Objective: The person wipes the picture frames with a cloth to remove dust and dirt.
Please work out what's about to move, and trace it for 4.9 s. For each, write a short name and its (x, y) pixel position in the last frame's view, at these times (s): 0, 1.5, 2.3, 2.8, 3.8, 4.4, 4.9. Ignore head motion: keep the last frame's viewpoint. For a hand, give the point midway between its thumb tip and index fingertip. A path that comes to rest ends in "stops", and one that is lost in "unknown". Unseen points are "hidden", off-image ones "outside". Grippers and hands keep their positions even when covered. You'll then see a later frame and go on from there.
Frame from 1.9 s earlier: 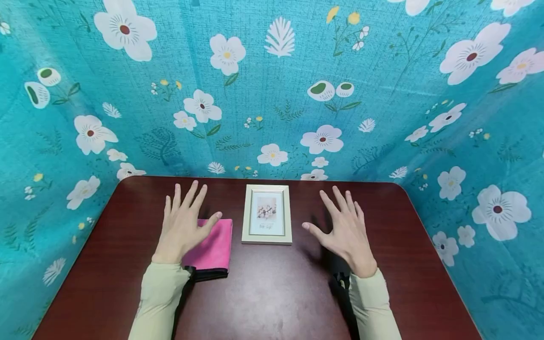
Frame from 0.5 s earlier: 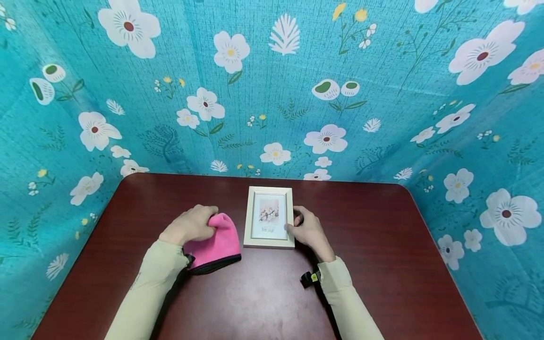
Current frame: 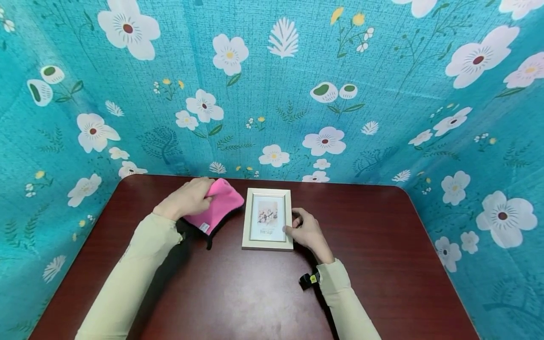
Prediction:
pink cloth with black trim: (215, 207) (272, 179) (278, 185) (277, 184) (260, 184) (252, 184) (235, 184)
left hand: (218, 194) (282, 179) (291, 190) (287, 191) (274, 190) (266, 190) (249, 186)

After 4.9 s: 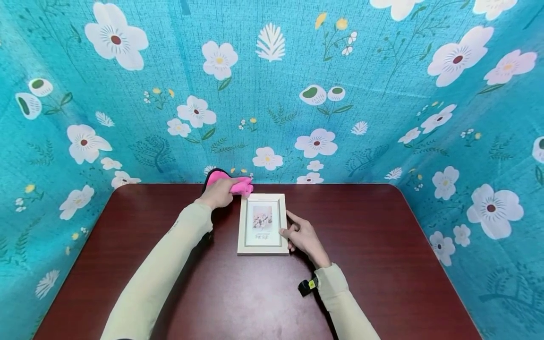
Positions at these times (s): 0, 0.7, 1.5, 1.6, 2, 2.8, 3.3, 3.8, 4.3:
pink cloth with black trim: (229, 183) (263, 178) (269, 183) (270, 182) (266, 182) (259, 183) (253, 183) (244, 184) (226, 186)
left hand: (244, 185) (273, 175) (284, 187) (285, 187) (284, 187) (275, 188) (271, 188) (264, 188) (240, 188)

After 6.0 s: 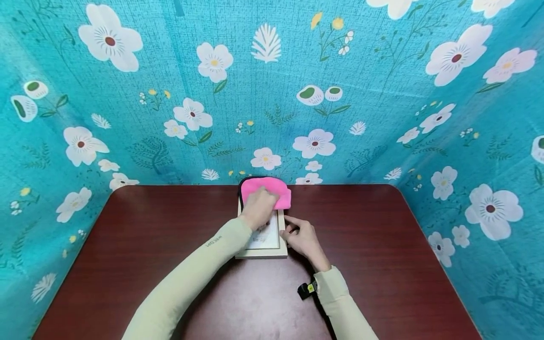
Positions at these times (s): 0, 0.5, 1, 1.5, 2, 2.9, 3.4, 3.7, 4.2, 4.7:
pink cloth with black trim: (265, 192) (265, 193) (253, 193) (240, 194) (234, 195) (258, 187) (266, 194) (266, 195) (266, 195) (262, 196)
left hand: (279, 202) (277, 203) (265, 204) (253, 205) (247, 203) (270, 189) (280, 203) (279, 204) (278, 206) (273, 209)

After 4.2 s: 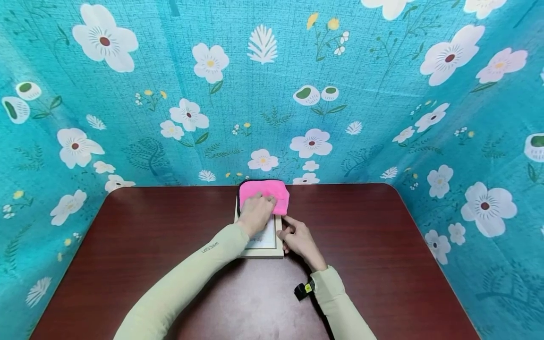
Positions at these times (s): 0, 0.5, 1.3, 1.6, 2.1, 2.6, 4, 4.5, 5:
pink cloth with black trim: (264, 195) (259, 197) (246, 197) (239, 197) (234, 191) (230, 197) (228, 202) (227, 205) (227, 207)
left hand: (276, 207) (271, 209) (258, 205) (253, 206) (243, 196) (242, 191) (233, 207) (234, 206) (232, 211)

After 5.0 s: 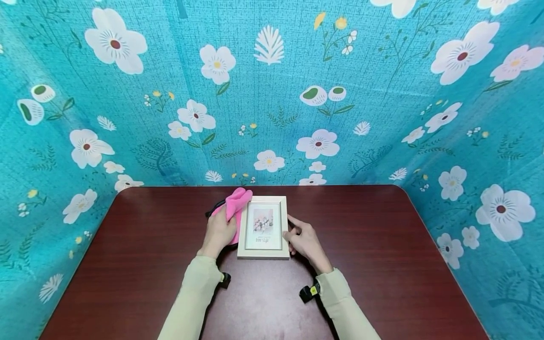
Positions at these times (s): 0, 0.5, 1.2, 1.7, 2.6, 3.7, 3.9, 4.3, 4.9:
pink cloth with black trim: (233, 208) (232, 212) (230, 223) (228, 232) (224, 245) (219, 196) (223, 197) (231, 200) (231, 207)
left hand: (238, 211) (238, 215) (236, 230) (232, 235) (228, 249) (225, 198) (233, 201) (238, 203) (239, 210)

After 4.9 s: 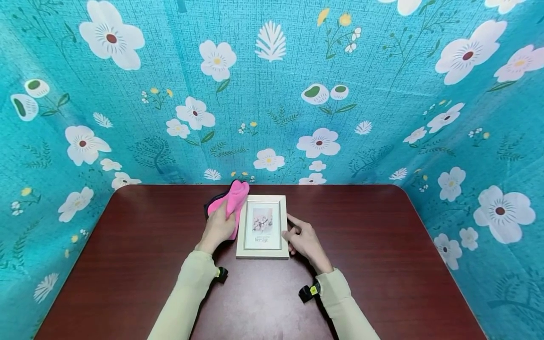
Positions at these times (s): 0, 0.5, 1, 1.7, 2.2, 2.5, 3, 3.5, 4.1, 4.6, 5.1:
pink cloth with black trim: (230, 205) (230, 214) (230, 225) (227, 241) (226, 250) (224, 258) (217, 245) (210, 191) (238, 202) (238, 203) (238, 206)
left hand: (238, 208) (237, 216) (235, 225) (233, 243) (226, 251) (224, 258) (221, 241) (211, 197) (250, 208) (250, 211) (250, 215)

